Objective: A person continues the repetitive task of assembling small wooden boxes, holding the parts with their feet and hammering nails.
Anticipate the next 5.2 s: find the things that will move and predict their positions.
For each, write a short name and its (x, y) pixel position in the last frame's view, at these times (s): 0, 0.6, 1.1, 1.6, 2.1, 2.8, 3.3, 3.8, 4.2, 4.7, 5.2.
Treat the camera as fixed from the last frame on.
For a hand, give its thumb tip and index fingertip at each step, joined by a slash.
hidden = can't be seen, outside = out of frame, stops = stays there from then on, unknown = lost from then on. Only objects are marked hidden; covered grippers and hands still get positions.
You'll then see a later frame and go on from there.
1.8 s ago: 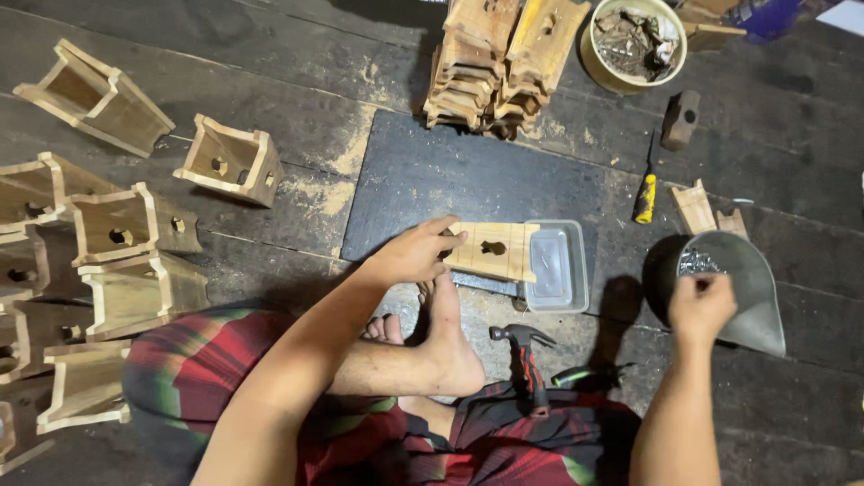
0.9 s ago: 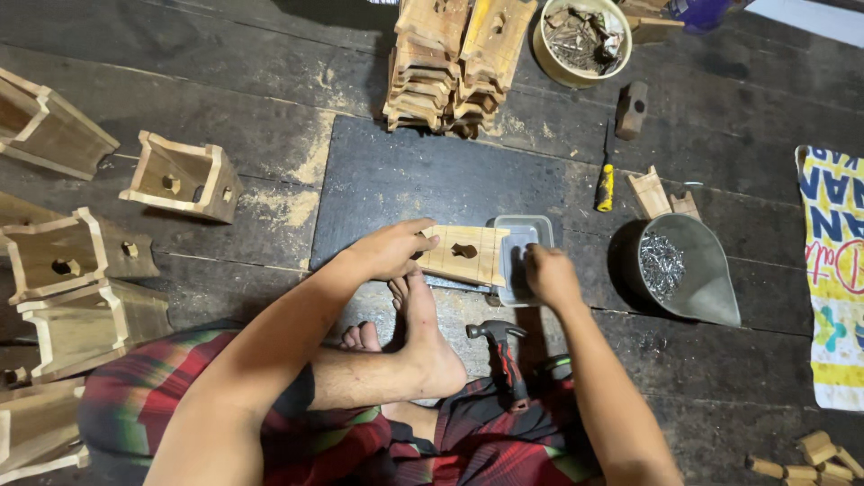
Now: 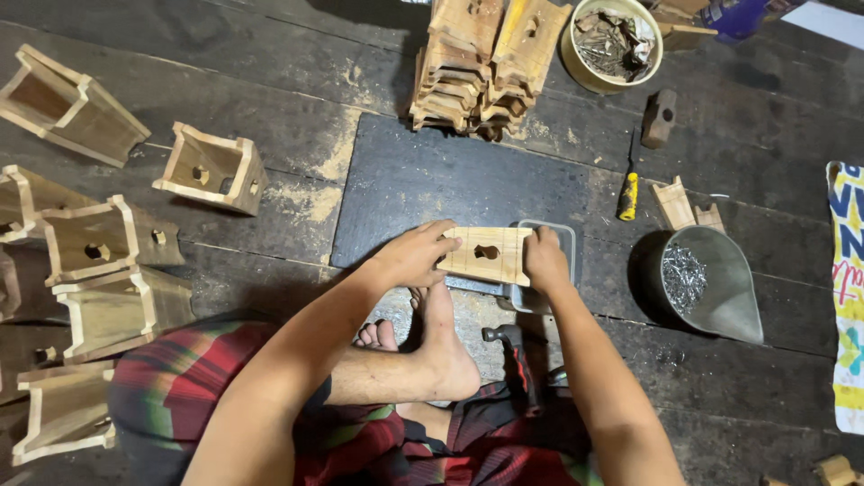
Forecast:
claw hammer with red and black handle: (517, 362) (517, 362) (517, 362) (517, 362) (517, 362) (517, 362) (524, 363) (505, 299) (500, 298) (511, 296) (501, 294)
right hand: (526, 249)/(534, 245) (556, 248)/(561, 230) (531, 262)/(539, 254) (477, 270)/(486, 255) (479, 274)/(486, 260) (472, 277)/(476, 266) (512, 381)/(517, 374) (499, 318)/(493, 288) (493, 319)/(484, 285) (501, 314)/(504, 277) (494, 315)/(490, 278)

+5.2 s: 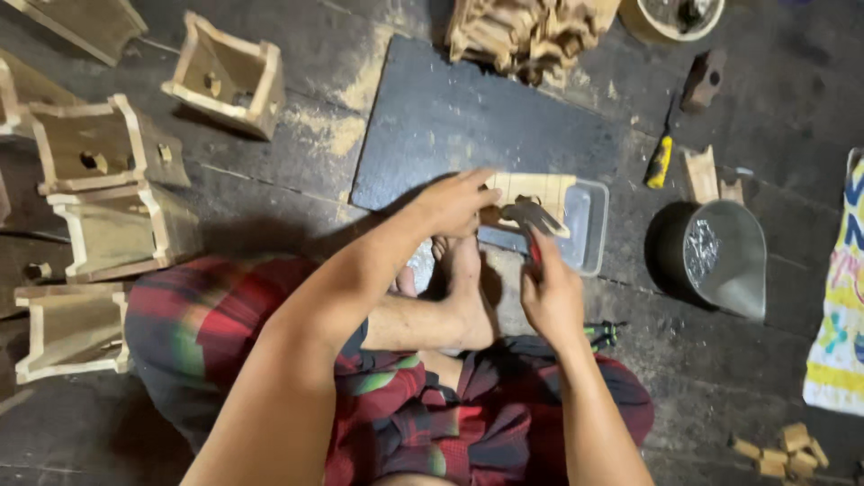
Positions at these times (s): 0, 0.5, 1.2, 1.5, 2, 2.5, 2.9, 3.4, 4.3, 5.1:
wooden box with keyhole cutout: (522, 201) (522, 202) (524, 202) (524, 202) (524, 198) (525, 204) (526, 192) (524, 195) (565, 307) (546, 261)
claw hammer with red and black handle: (536, 247) (530, 247) (537, 251) (527, 251) (529, 250) (533, 251) (522, 259) (515, 319) hidden hidden
left hand: (473, 219)/(499, 197) (476, 221)/(498, 195) (476, 218)/(498, 194) (478, 218)/(494, 200) (477, 213)/(499, 194) (474, 222)/(499, 202) (495, 209)/(491, 188) (477, 217)/(494, 189) (526, 325)/(530, 254) (555, 290)/(542, 231)
right hand: (525, 268)/(528, 229) (518, 266)/(520, 226) (523, 267)/(533, 238) (516, 269)/(518, 231) (524, 270)/(520, 230) (523, 272)/(523, 237) (527, 291)/(533, 280) (510, 339)/(528, 302) (585, 353)/(643, 312) (566, 275)/(601, 286)

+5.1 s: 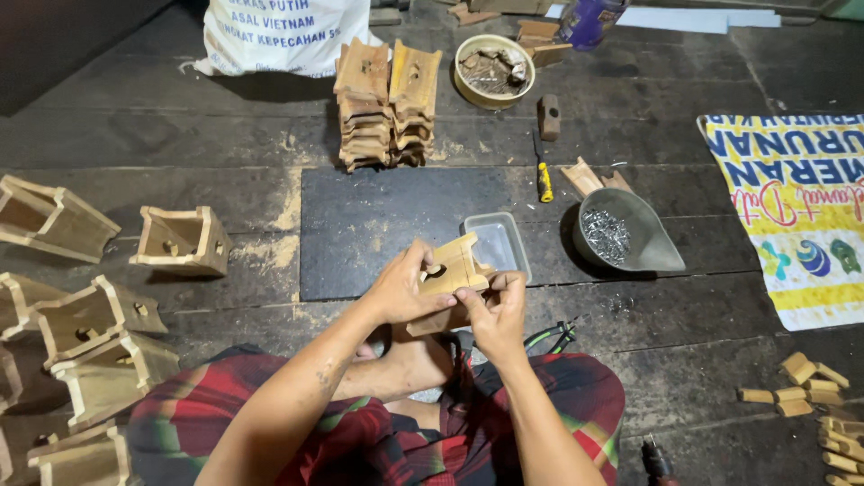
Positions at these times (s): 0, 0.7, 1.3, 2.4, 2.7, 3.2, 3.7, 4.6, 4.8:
wooden box with keyhole cutout: (444, 283) (411, 240) (394, 237) (401, 250) (403, 256) (403, 260) (407, 250) (399, 253) (399, 253)
claw hammer with red and black handle: hidden hidden hidden (459, 370) (459, 370) (459, 370) (459, 370) (465, 386) (435, 377)
left hand: (456, 302)/(432, 262) (391, 273)/(426, 207) (419, 250)/(408, 216) (390, 222)/(387, 220) (388, 224)/(386, 226) (395, 231)/(388, 230) (411, 236)/(412, 223) (467, 388)/(475, 373) (420, 387)/(435, 376)
right hand: (466, 289)/(495, 286) (408, 275)/(434, 250) (399, 295)/(408, 270) (595, 243)/(603, 249) (621, 249)/(618, 242) (632, 240)/(633, 234) (592, 320)/(607, 315) (609, 409)/(638, 405) (539, 375)/(554, 368)

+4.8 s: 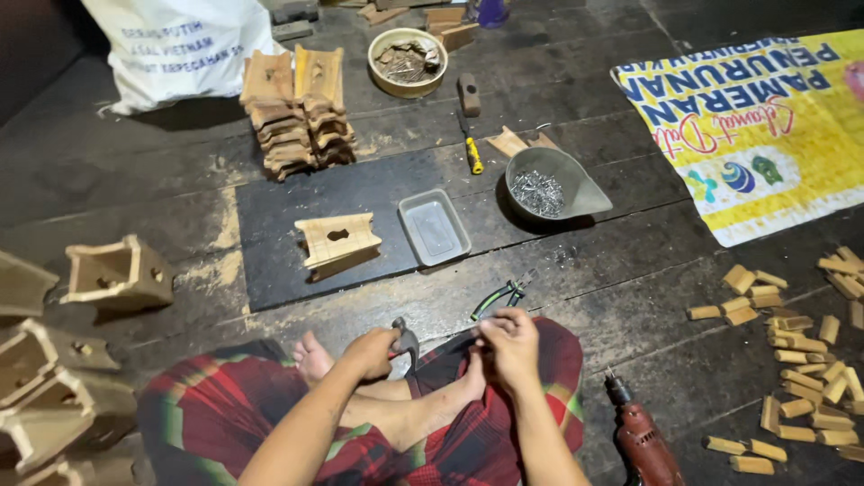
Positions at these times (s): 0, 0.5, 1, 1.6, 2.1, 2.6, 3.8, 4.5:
claw hammer with red and black handle: (394, 351) hidden hidden hidden (377, 364) stops
green and black cutting pliers: (499, 298) (499, 298) (504, 295) (519, 310) (493, 342) (474, 336) (502, 290) (505, 288)
left hand: (380, 362)/(394, 349) (428, 312)/(432, 304) (417, 308)/(415, 299) (408, 299)/(400, 285) (459, 301)/(461, 291) (439, 297)/(443, 291) (495, 252)/(500, 239) (430, 235)/(438, 228)
right hand: (484, 325)/(496, 316) (437, 315)/(446, 302) (469, 301)/(498, 283) (520, 302)/(522, 308) (493, 390)/(483, 354) (461, 380)/(459, 365) (485, 305)/(488, 301) (489, 295)/(492, 289)

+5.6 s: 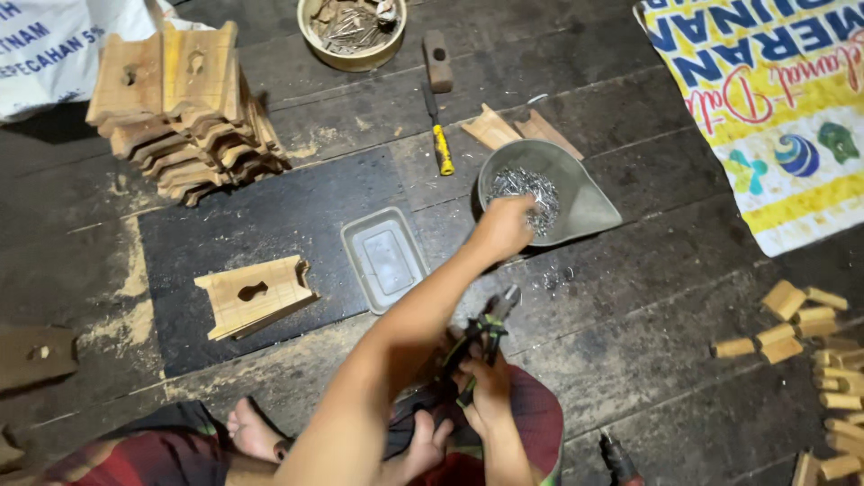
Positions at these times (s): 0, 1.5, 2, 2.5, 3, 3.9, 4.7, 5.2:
green and black cutting pliers: (487, 333) (482, 331) (484, 329) (499, 325) (492, 328) (464, 329) (461, 328) (472, 332)
left hand: (519, 226)/(538, 213) (464, 293)/(469, 287) (469, 226)/(488, 212) (521, 212)/(531, 210) (524, 209)/(541, 202) (476, 291)/(474, 290) (455, 305)/(471, 283) (466, 308)/(476, 290)
right hand: (459, 367)/(466, 333) (463, 339)/(461, 346) (465, 342)/(469, 337) (468, 351)/(478, 341) (462, 355)/(463, 329) (446, 368)/(445, 331) (442, 349)/(442, 346) (451, 341)/(455, 345)

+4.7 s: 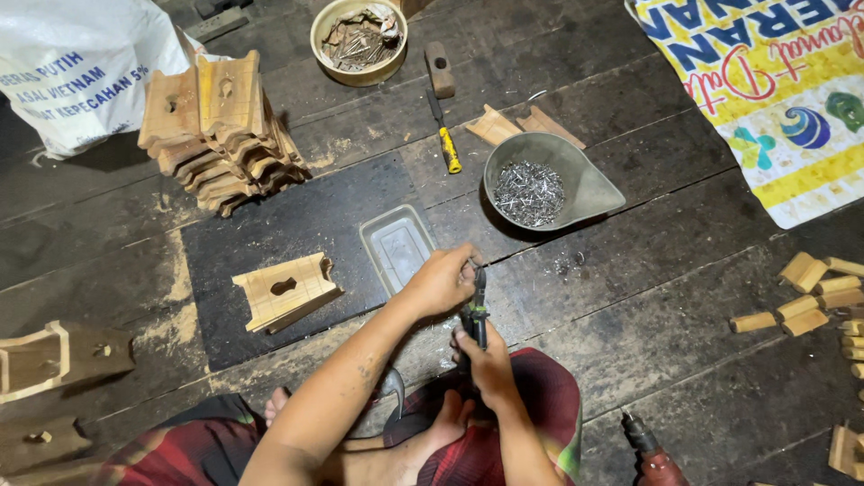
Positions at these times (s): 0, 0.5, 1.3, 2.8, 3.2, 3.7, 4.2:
wooden box with keyhole cutout: (286, 292) (286, 292) (286, 292) (294, 287) (301, 283) (302, 282) (289, 291)
claw hammer with red and black handle: (382, 397) (382, 397) (382, 397) (361, 322) (296, 332) (297, 327) (355, 323)
green and black cutting pliers: (475, 312) (486, 316) (527, 309) stops
left hand: (467, 288)/(481, 267) (476, 289)/(485, 272) (256, 313)/(257, 308) (282, 313)/(279, 308) (288, 311)/(284, 306) (283, 313)/(283, 312) (271, 334)/(253, 271)
right hand: (457, 332)/(458, 329) (467, 325)/(471, 329) (460, 308)/(468, 296) (332, 355)/(356, 319) (286, 363)/(280, 319) (294, 357)/(283, 321) (339, 357)/(346, 319)

